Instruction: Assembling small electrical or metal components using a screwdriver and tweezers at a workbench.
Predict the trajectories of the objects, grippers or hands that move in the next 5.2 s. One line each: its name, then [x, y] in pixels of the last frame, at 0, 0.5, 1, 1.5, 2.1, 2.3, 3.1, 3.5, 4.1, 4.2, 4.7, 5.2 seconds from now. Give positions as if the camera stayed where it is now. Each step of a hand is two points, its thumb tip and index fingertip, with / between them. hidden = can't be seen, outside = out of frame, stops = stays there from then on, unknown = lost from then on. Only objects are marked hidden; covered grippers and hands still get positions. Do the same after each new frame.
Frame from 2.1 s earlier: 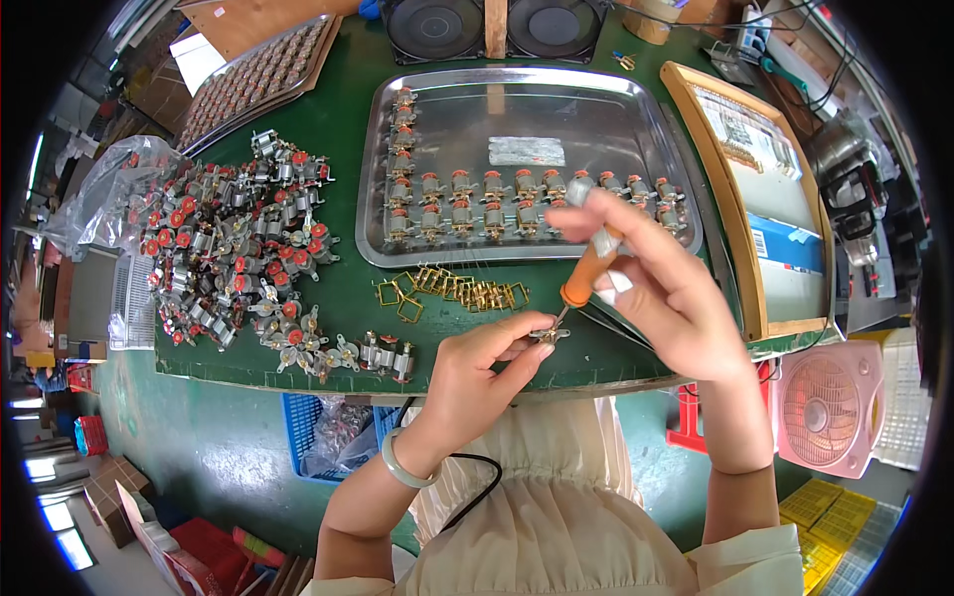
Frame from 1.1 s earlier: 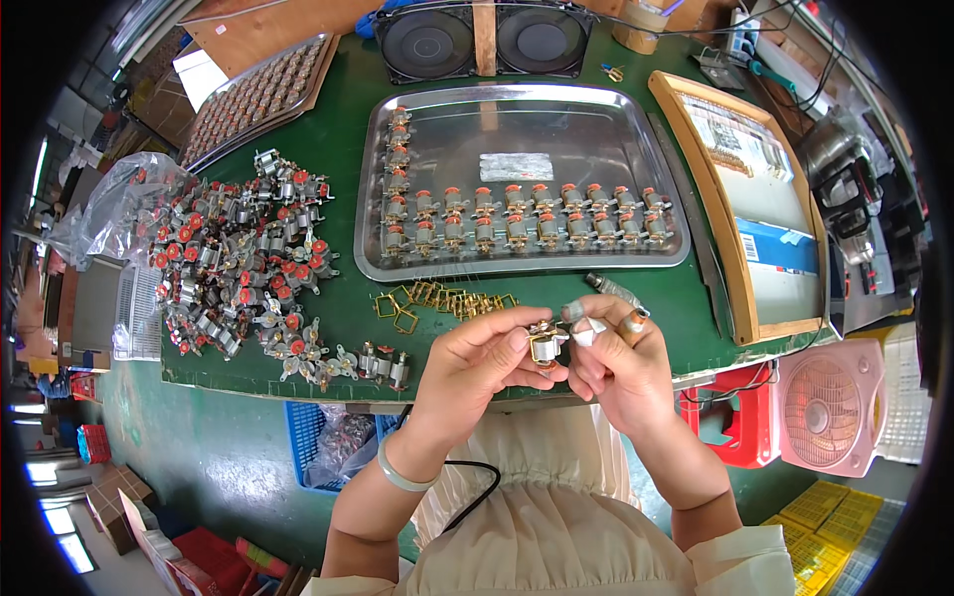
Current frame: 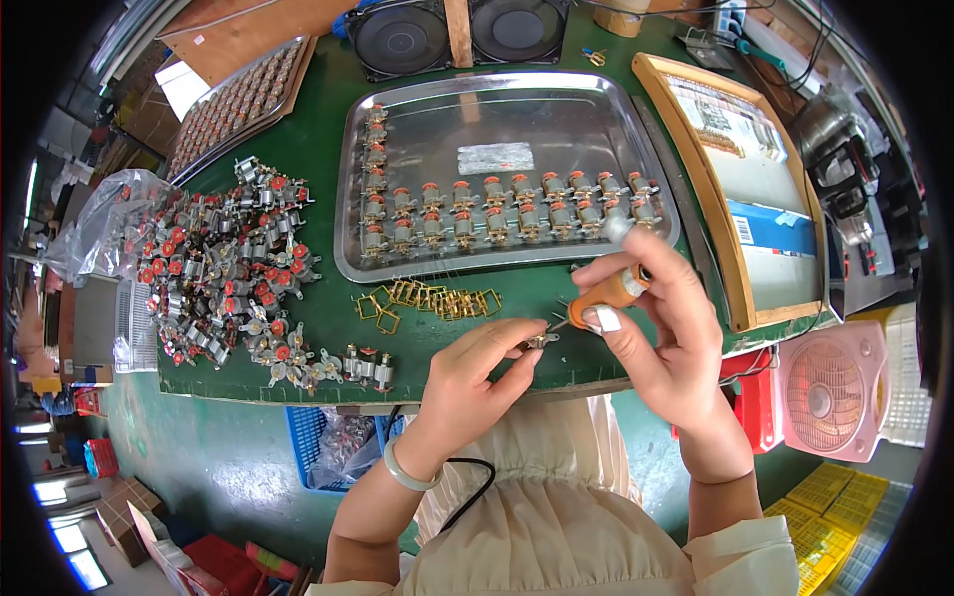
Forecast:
orange-handled screwdriver: [602, 297] [581, 292] [573, 293] [582, 287] [617, 331] [624, 324] [599, 349] [606, 348] [606, 353] [609, 358] [626, 380] [629, 329]
metal tweezers: [581, 329] [581, 329] [581, 329] [581, 329] [581, 329] [581, 329] [581, 329] [581, 329] [581, 329] [581, 329] [572, 333] [592, 375]
red-capped metal component with brass bracket: [537, 341] [533, 336] [533, 337] [534, 337] [525, 337] [528, 344] [526, 338] [528, 325] [526, 321] [513, 314] [520, 308] [530, 320]
left hand: [534, 352]/[539, 325] [530, 351]/[534, 320] [529, 350]/[531, 321] [530, 349]/[532, 320] [493, 327]/[519, 305] [500, 332]/[526, 308] [502, 330]/[510, 313] [506, 331]/[503, 315] [501, 329]/[500, 305] [493, 319]/[500, 304] [506, 321]/[505, 308] [530, 352]/[508, 321]
right hand: [596, 319]/[619, 227] [585, 309]/[580, 231] [583, 299]/[584, 237] [548, 281]/[607, 282] [566, 331]/[554, 317] [569, 320]/[558, 305] [553, 358]/[529, 343] [554, 347]/[540, 315] [545, 358]/[551, 320] [584, 344]/[598, 297] [592, 354]/[590, 324] [608, 368]/[575, 370]

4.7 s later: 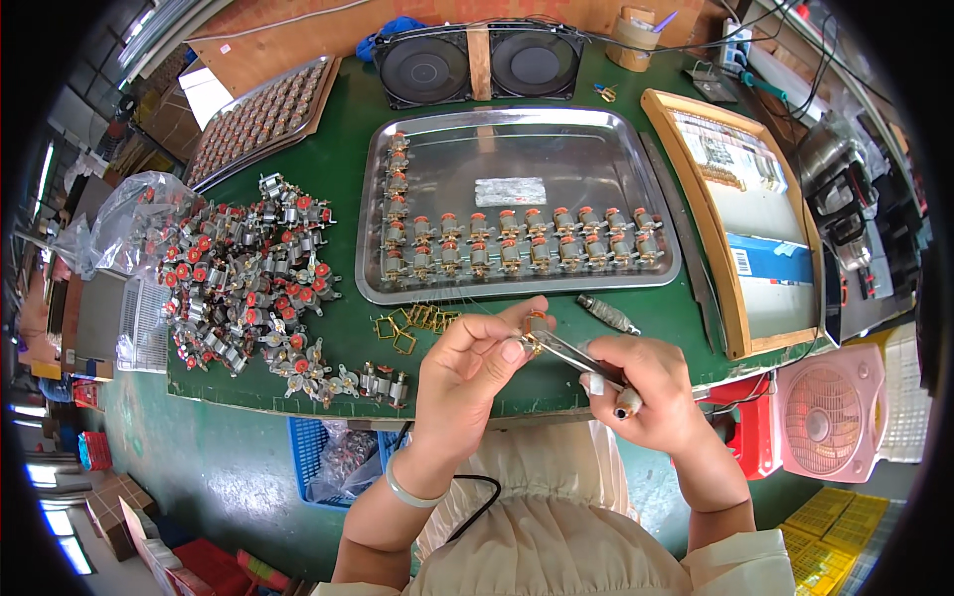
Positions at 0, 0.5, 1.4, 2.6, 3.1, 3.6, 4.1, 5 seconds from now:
orange-handled screwdriver: [628, 402] [632, 356] [634, 306] [433, 217] [437, 386] [468, 376] [492, 395] [522, 356]
metal tweezers: [580, 358] [597, 397] [606, 364] stops
red-capped metal component with brass bracket: [534, 334] [543, 345] [592, 270] [429, 222] [422, 202] stops
red-capped metal component: [398, 392] [398, 392] [398, 392] [398, 392] [383, 381] [391, 397] [423, 371] [407, 354]
left hand: [519, 346]/[519, 333] [540, 375]/[522, 345] [568, 376]/[514, 294] [385, 397]/[379, 377] [385, 395]/[380, 369] [410, 395]/[388, 375] [427, 387]/[417, 347] [394, 359]/[398, 337]
right hand: [597, 378]/[596, 350] [611, 391]/[580, 392] [639, 296]/[628, 277] [436, 229]/[427, 212] [421, 417]/[439, 381] [415, 418]/[414, 366] [469, 381]/[451, 358] [533, 348]/[498, 308]

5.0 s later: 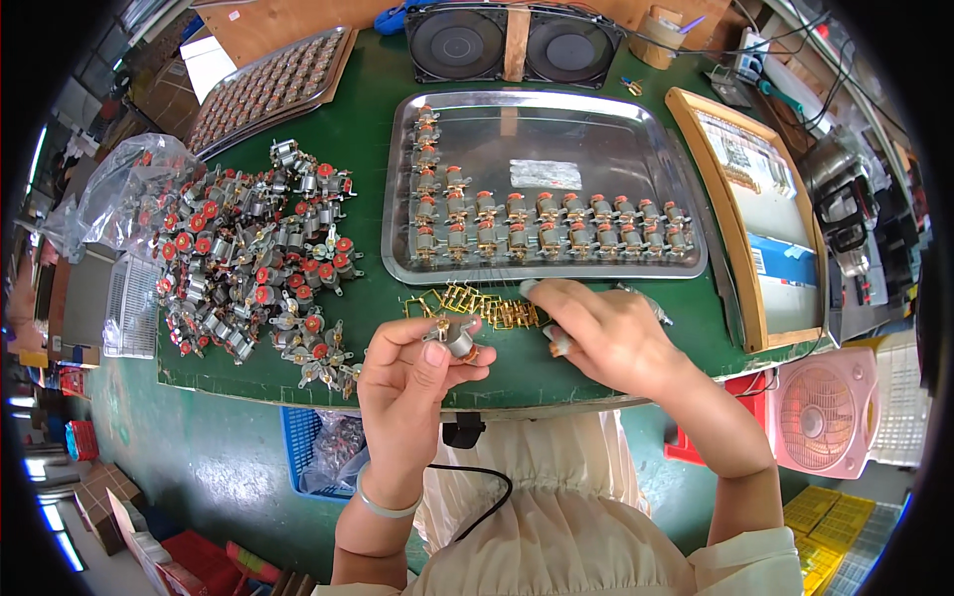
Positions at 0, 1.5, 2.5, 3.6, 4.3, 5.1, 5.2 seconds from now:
orange-handled screwdriver: [562, 344] [607, 320] [582, 363] [577, 351] stops
red-capped metal component: [456, 340] [535, 342] [532, 339] [489, 292] stops
small brass bracket: hidden [530, 334] [534, 329] [501, 305] stops
left hand: [438, 345]/[440, 321] [518, 343]/[513, 322] [521, 346]/[511, 322] [470, 305]/[469, 265] [475, 311]/[470, 271] stops
right hand: [570, 336]/[543, 293] [557, 343]/[558, 276] [576, 346]/[562, 312] [585, 367]/[577, 326] [574, 362]/[568, 338] [575, 369]/[569, 340] [578, 369]/[569, 339]

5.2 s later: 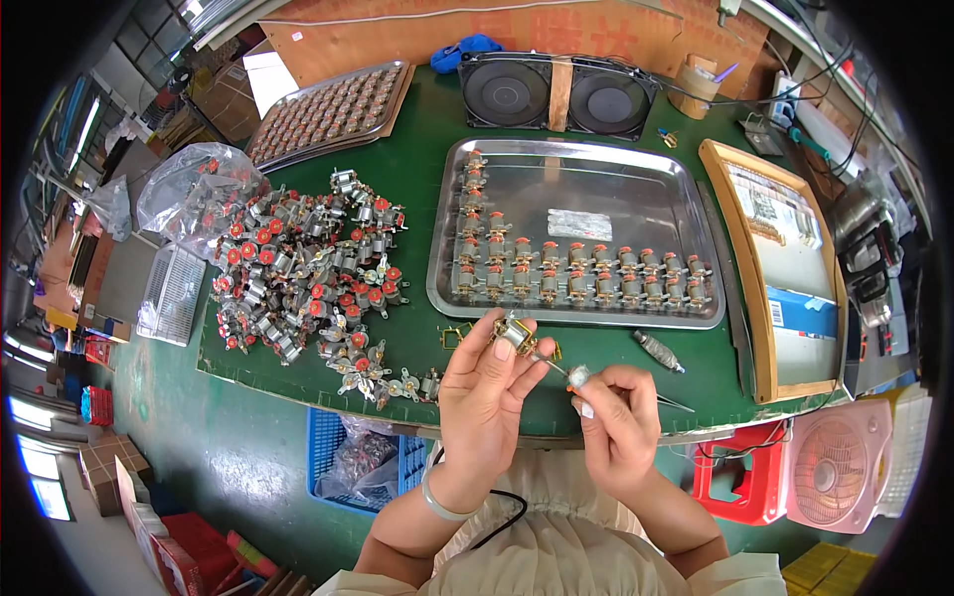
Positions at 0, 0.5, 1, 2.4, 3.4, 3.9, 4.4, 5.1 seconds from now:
orange-handled screwdriver: [584, 390] [579, 394] [569, 391] [600, 338] [596, 336] [605, 336] [604, 345] [646, 380]
red-capped metal component: [514, 334] [500, 347] [494, 342] [559, 384] stops
small brass bracket: [525, 346] [512, 356] [484, 337] hidden hidden hidden hidden [562, 378]
left hand: [499, 346]/[496, 310] [492, 363]/[480, 318] [487, 361]/[473, 317] [553, 399]/[558, 368] [558, 402]/[560, 373] [558, 400]/[563, 371] [558, 399]/[561, 370] [542, 372]/[566, 353]
right hand: [588, 404]/[581, 375] [598, 387]/[576, 380] [594, 383]/[565, 386] [607, 349]/[615, 290] [584, 350]/[593, 301] [610, 342]/[610, 282] [573, 338]/[625, 344] [599, 371]/[591, 358]

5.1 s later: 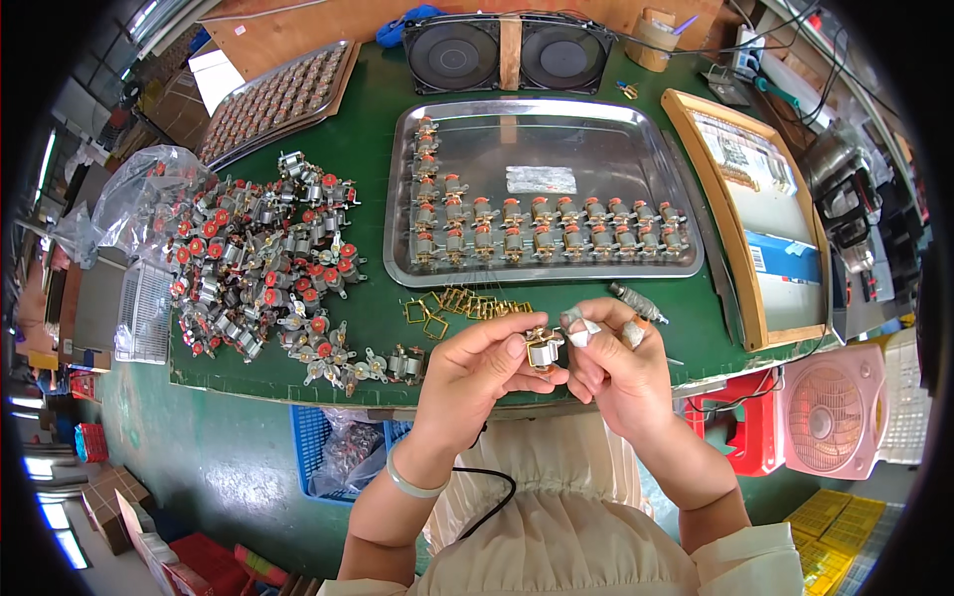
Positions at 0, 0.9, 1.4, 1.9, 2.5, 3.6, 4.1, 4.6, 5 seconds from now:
orange-handled screwdriver: [630, 335] [613, 370] [612, 371] [627, 364] [630, 390] [645, 361] [629, 380] [626, 382] [605, 366]
metal tweezers: [672, 361] [672, 361] [672, 361] [672, 361] [588, 345] [575, 352] [572, 346] [568, 349] [593, 345]
red-capped metal component: [543, 349] [555, 332] [552, 324] [527, 314] [549, 317] [544, 310] [532, 316] [523, 310] [528, 319]
small brass bracket: [538, 341] [549, 326] [546, 316] [547, 322] [547, 329] [536, 314] [524, 319] [515, 313] [521, 321]
left hand: [516, 337]/[540, 314] [537, 335]/[536, 316] [533, 332]/[528, 315] [514, 321]/[514, 303] [539, 341]/[531, 322] [540, 339]/[530, 313] [540, 339]/[530, 332] [531, 335]/[517, 324] [526, 350]/[505, 320]
right hand: [578, 330]/[568, 317] [561, 368]/[567, 337] [559, 354]/[574, 326] [614, 367]/[627, 328] [606, 365]/[603, 339] [600, 369]/[580, 366] [585, 378]/[584, 356] [585, 378]/[584, 355] [580, 356]/[574, 318]

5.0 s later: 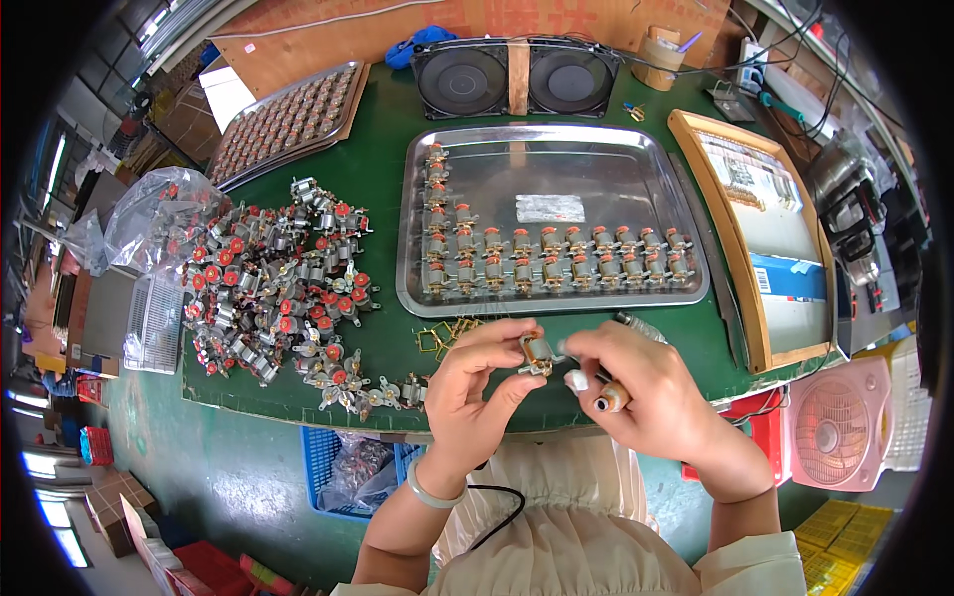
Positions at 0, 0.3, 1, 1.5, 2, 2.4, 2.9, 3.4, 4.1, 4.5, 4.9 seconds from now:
orange-handled screwdriver: [611, 398] [540, 370] [528, 217] [435, 409] [461, 392] [472, 385] [509, 377] [544, 433] [553, 377] [609, 347] [604, 346]
red-capped metal component: [538, 353] [476, 355] [498, 215] stops
red-capped metal component: [422, 393] [422, 393] [422, 393] [416, 399] [425, 400] [434, 400] [459, 405] [489, 398] [448, 377] [523, 378] [533, 375]
left hand: [536, 382]/[516, 355] [486, 384]/[441, 340] [385, 397]/[383, 390] [409, 398]/[410, 383] [420, 398]/[423, 379] [427, 398]/[430, 380] [457, 408]/[446, 371] [491, 401]/[468, 360] [439, 380]/[430, 355] [514, 387]/[509, 365] [523, 374]/[520, 355]
right hand: [587, 387]/[581, 353] [533, 349]/[512, 331] [530, 219]/[515, 203] [434, 413]/[446, 381] [454, 416]/[462, 386] [476, 415]/[488, 391] [465, 390]/[459, 400] [530, 396]/[513, 375] [557, 363]/[537, 325] [572, 374]/[559, 298] [566, 375]/[555, 306]

